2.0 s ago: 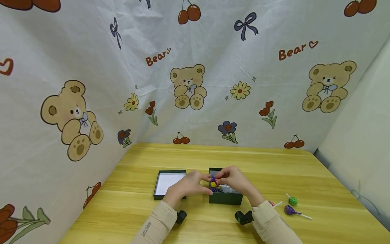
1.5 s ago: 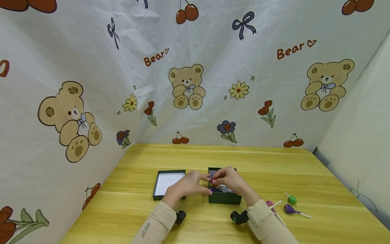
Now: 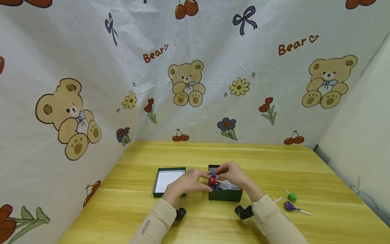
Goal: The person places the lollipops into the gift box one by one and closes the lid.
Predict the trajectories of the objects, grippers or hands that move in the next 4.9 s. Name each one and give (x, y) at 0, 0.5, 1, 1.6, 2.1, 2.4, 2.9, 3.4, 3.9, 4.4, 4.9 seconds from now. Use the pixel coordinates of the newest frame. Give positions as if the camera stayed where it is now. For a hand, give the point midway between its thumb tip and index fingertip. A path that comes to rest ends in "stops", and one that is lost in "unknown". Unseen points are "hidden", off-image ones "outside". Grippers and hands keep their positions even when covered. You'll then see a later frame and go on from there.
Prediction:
green lollipop: (292, 197) (292, 197) (292, 197) (292, 197) (292, 197) (291, 197) (290, 196) (289, 192) (287, 187) (285, 181) (283, 176)
right hand: (218, 177) (240, 171) (272, 173) (288, 182) (294, 192) (293, 195) (293, 196) (292, 192) (290, 187) (287, 183) (284, 175)

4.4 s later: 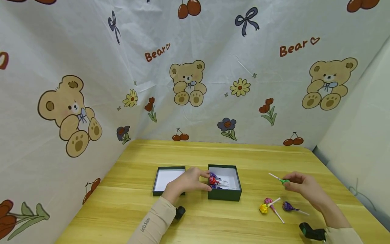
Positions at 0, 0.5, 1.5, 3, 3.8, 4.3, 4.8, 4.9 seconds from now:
green lollipop: (285, 182) (283, 176) (272, 171) (256, 162) (240, 165) (231, 164) (226, 165) (225, 166)
right hand: (287, 183) (284, 176) (276, 168) (257, 161) (241, 164) (233, 163) (228, 164) (228, 164)

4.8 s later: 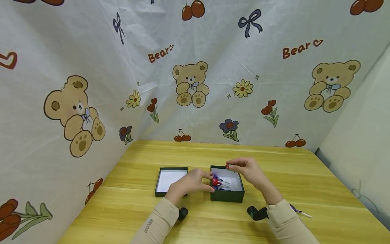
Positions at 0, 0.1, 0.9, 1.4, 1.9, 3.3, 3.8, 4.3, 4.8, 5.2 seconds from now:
green lollipop: (229, 166) (228, 167) (224, 171) (223, 172) (221, 172) (217, 172) (215, 174) stops
right hand: (231, 165) (231, 165) (226, 170) (225, 172) (223, 173) (219, 176) (217, 176) (217, 175) (226, 168) (237, 173)

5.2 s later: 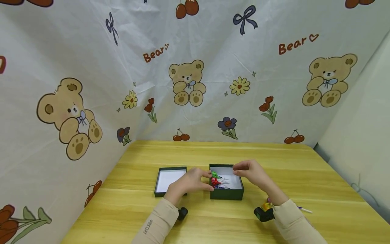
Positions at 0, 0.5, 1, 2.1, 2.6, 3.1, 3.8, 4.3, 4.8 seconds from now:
purple lollipop: (290, 205) (290, 205) (290, 205) (290, 204) (289, 206) (290, 206) (289, 196) (285, 190) (275, 183)
right hand: (236, 171) (254, 177) (278, 181) (292, 199) (291, 202) (291, 205) (291, 195) (287, 189) (277, 183)

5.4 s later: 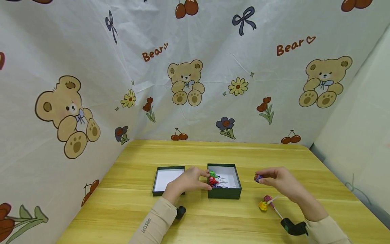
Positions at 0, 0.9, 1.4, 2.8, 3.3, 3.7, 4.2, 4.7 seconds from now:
purple lollipop: (259, 178) (241, 175) (233, 174) (219, 181) (218, 182) (216, 183) stops
right hand: (260, 178) (241, 174) (234, 173) (220, 181) (218, 183) (217, 183) (217, 185) (219, 186)

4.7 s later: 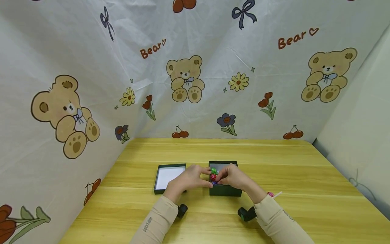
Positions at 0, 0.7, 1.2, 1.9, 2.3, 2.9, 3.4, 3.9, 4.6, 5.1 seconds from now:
yellow lollipop: (265, 202) (265, 202) (265, 202) (265, 202) (268, 202) (268, 203) (268, 203) (269, 201) (265, 196) (258, 185)
right hand: (220, 184) (221, 177) (238, 175) (259, 190) (265, 195) (268, 199) (269, 204) (270, 204) (266, 197) (259, 186)

